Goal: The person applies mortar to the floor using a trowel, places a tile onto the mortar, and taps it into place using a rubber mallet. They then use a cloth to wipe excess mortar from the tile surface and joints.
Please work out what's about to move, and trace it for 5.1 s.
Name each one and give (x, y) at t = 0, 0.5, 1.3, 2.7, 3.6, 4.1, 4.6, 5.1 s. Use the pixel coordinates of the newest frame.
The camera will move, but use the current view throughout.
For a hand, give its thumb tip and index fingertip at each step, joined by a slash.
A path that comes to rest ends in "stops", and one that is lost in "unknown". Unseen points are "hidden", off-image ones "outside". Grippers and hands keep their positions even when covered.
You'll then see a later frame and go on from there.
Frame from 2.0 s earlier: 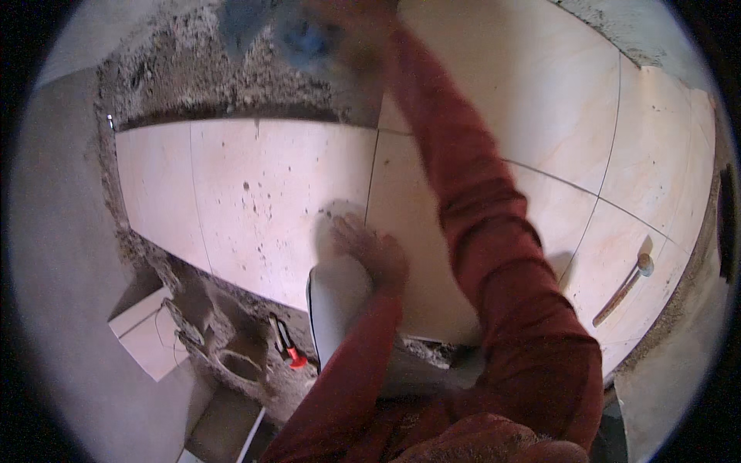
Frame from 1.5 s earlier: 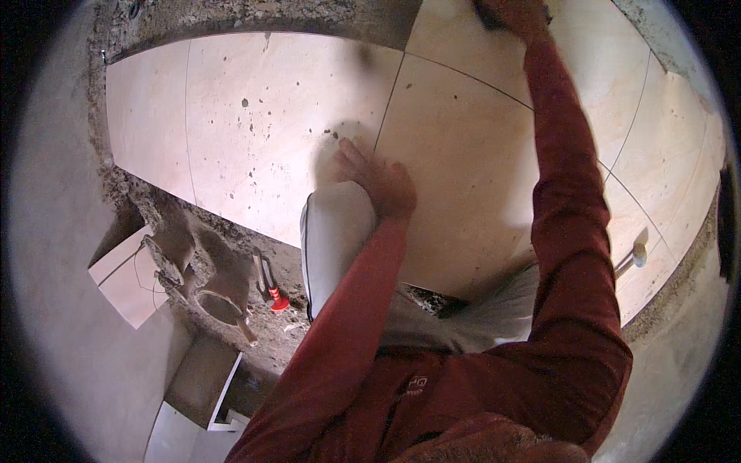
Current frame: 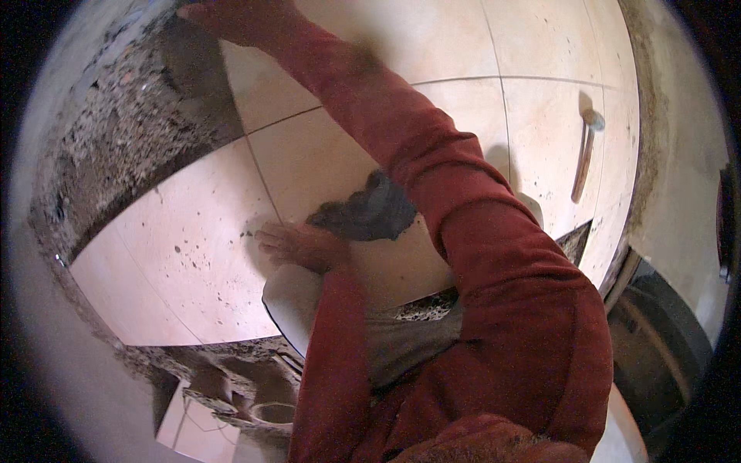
blue cloth rag: (370, 212) (370, 212) (353, 210) (507, 111) (545, 174) stops
rubber mallet with wooden handle: (587, 152) (587, 152) (587, 152) (587, 152) (597, 148) (484, 28) outside outside
left hand: (299, 219)/(266, 226) (295, 220)/(265, 223) (277, 148)/(244, 138) (344, 32)/outside (320, 113)/(271, 114) (308, 47)/(258, 37) (318, 50)/(267, 36) (319, 51)/(267, 34)
right hand: (202, 15)/outside (276, 2)/outside (383, 228)/(364, 196) (507, 106)/(511, 91) (590, 167)/(591, 176) (504, 79)/(510, 76) (325, 6)/outside (333, 20)/(353, 10)

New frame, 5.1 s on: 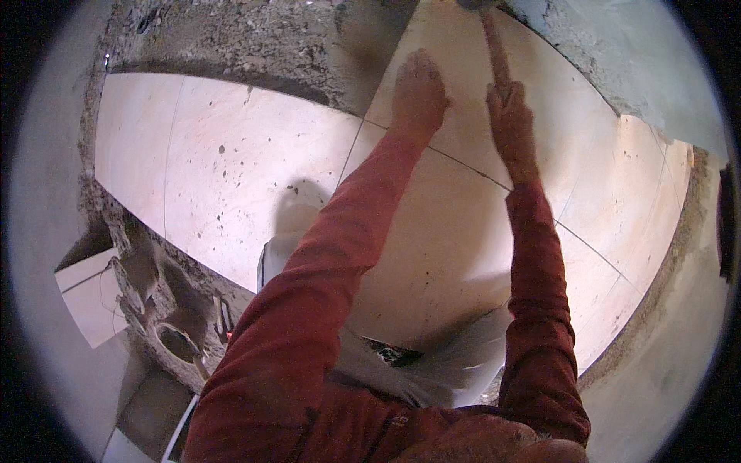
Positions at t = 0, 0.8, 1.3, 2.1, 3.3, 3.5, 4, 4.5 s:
blue cloth rag: (535, 308) (535, 308) (535, 308) (542, 203) (538, 305) stops
rubber mallet with wooden handle: (497, 53) (581, 262) (582, 304) (596, 296) (596, 296) (596, 296) (596, 296) (588, 310)
left hand: (452, 105)/(430, 61) (465, 135)/(464, 100) (453, 130)/(454, 93) (444, 122)/(450, 98) (449, 125)/(449, 100) (454, 125)/(454, 101) (446, 125)/(447, 100) (452, 100)/(440, 43)
right hand: (484, 95)/(501, 98) (559, 283)/(552, 288) (560, 312)/(564, 310) (500, 204)/(507, 190) (562, 217)/(570, 211) (584, 111)/(598, 111) (565, 160)/(569, 149) (571, 305)/(575, 309)

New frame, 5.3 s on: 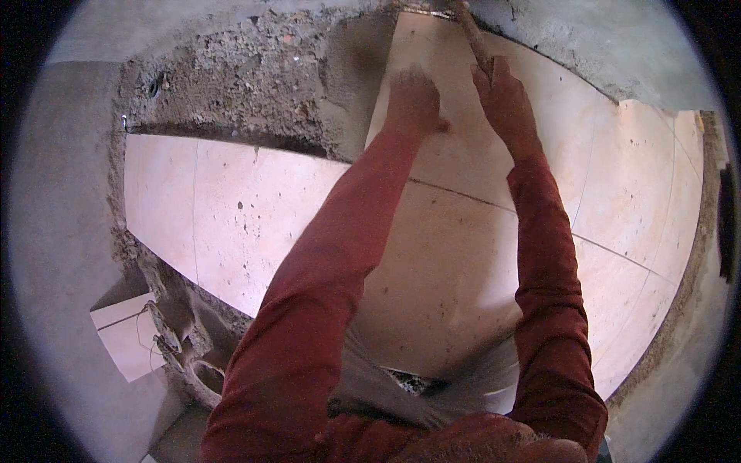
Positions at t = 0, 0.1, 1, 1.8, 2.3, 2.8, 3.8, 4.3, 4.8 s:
rubber mallet with wooden handle: (476, 39) (466, 54) (458, 44) (540, 79) (537, 103) (532, 187) (420, 47) (622, 261) (616, 294)
left hand: (446, 133)/(423, 84) (449, 130)/(425, 82) (441, 125)/(422, 76) (434, 129)/(410, 80) (428, 122)/(412, 72) (432, 121)/(413, 77) (390, 133)/(381, 105) (400, 133)/(399, 110) (405, 129)/(385, 98)
right hand: (471, 73)/(487, 70) (471, 71)/(484, 69) (463, 81)/(478, 77) (518, 116)/(529, 121) (516, 134)/(526, 137) (506, 210)/(515, 216) (413, 94)/(426, 89) (607, 271)/(609, 269) (590, 301)/(607, 299)

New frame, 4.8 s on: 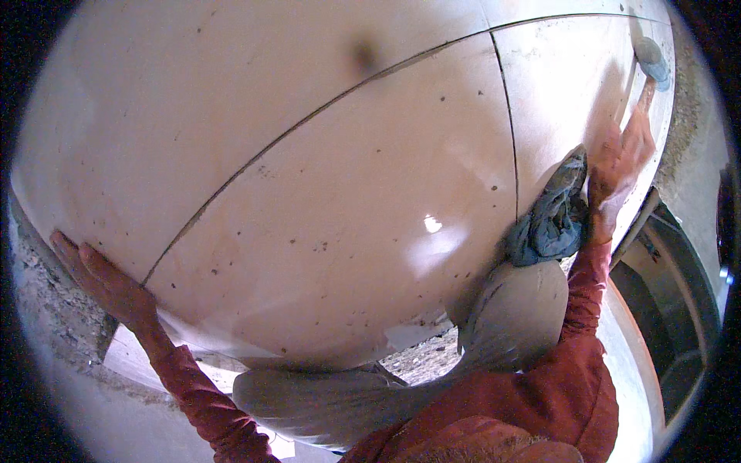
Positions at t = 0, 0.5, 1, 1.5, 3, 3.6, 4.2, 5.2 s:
blue cloth rag: (553, 216) (553, 216) (553, 216) (553, 216) (553, 216) (553, 216) (533, 208) (477, 127)
rubber mallet with wooden handle: (646, 97) (634, 125) (634, 125) (642, 106) (698, 309) (672, 124) (666, 258) (666, 258)
left hand: (87, 248)/(64, 233) (84, 244)/(61, 228) (105, 230)/(74, 217) (347, 128)/(295, 67) unknown
right hand: (605, 120)/(630, 104) (511, 94)/(526, 26) (500, 77)/(513, 16) (600, 117)/(624, 110) (466, 180)/(481, 146) (614, 128)/(615, 124) (553, 170)/(552, 147) outside

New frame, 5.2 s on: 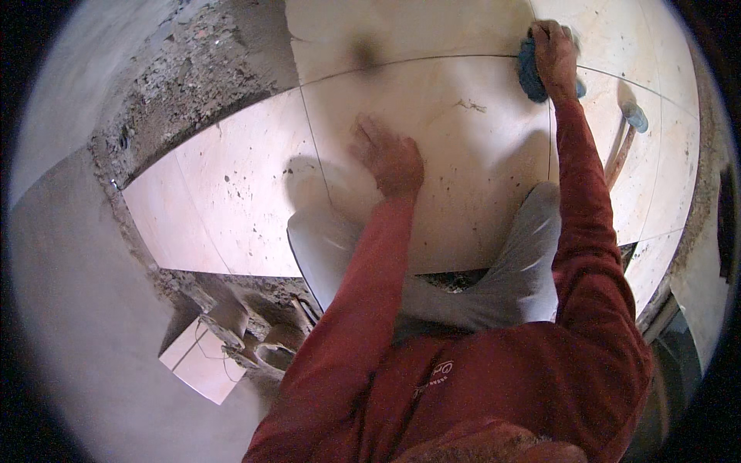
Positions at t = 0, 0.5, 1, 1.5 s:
blue cloth rag: (534, 67) (324, 70) (548, 53) hidden
right hand: (523, 27)/(523, 23) (303, 104)/(300, 85) (553, 35)/(557, 30) outside

